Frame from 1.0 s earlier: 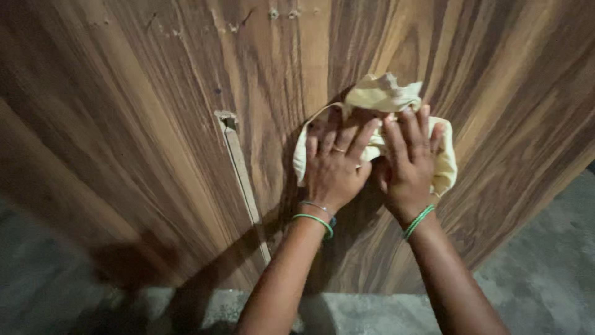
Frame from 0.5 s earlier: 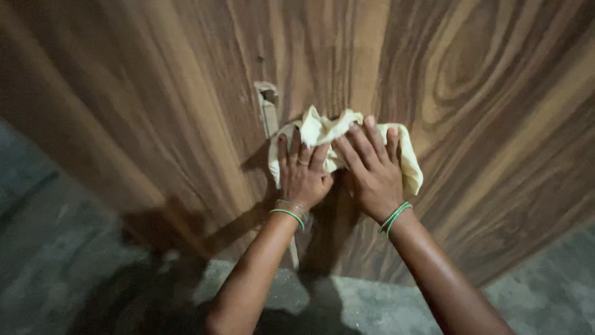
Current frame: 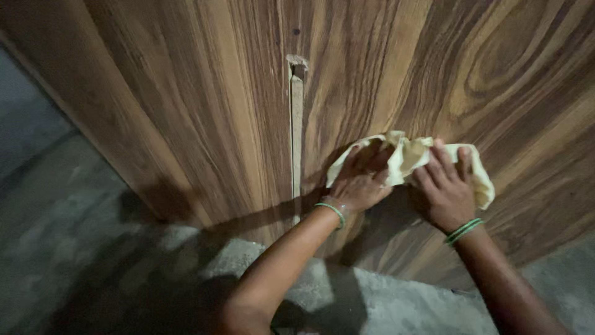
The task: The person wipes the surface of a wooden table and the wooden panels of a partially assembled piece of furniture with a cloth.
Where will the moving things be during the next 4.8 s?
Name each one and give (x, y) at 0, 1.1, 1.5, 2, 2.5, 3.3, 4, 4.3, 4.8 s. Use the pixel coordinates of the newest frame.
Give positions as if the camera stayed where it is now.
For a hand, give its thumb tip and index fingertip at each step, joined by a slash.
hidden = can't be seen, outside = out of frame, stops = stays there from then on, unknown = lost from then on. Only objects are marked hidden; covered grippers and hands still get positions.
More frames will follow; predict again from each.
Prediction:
pale yellow cloth: (409, 163) (543, 209) (527, 198) (449, 153) (361, 142) (364, 176) (515, 210) (530, 235) (445, 226)
left hand: (390, 187)/(398, 155) (519, 221)/(552, 200) (498, 212)/(533, 192) (428, 178)/(452, 146) (354, 163)/(353, 128) (354, 195)/(363, 165) (493, 223)/(520, 207) (504, 248)/(538, 240) (417, 231)/(452, 225)
right hand: (411, 187)/(417, 164) (527, 232)/(556, 206) (514, 223)/(539, 195) (444, 179)/(460, 152) (367, 164)/(373, 144) (380, 199)/(378, 183) (501, 228)/(538, 215) (506, 242)/(544, 240) (429, 242)/(460, 228)

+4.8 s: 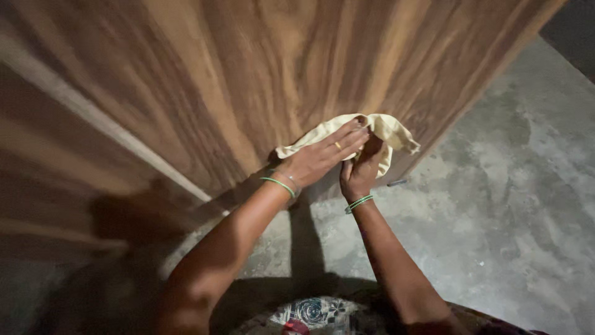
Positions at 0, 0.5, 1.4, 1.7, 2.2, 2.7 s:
pale yellow cloth: (361, 136) (281, 152) (239, 191) (255, 185) (320, 171) (432, 155)
left hand: (336, 154)/(365, 134) (258, 172)/(273, 149) (226, 214)/(227, 194) (229, 208)/(229, 192) (292, 194)/(291, 175) (401, 176)/(413, 171)
right hand: (353, 157)/(376, 131) (283, 169)/(288, 144) (257, 198)/(247, 187) (260, 203)/(245, 191) (316, 182)/(305, 173) (424, 158)/(430, 147)

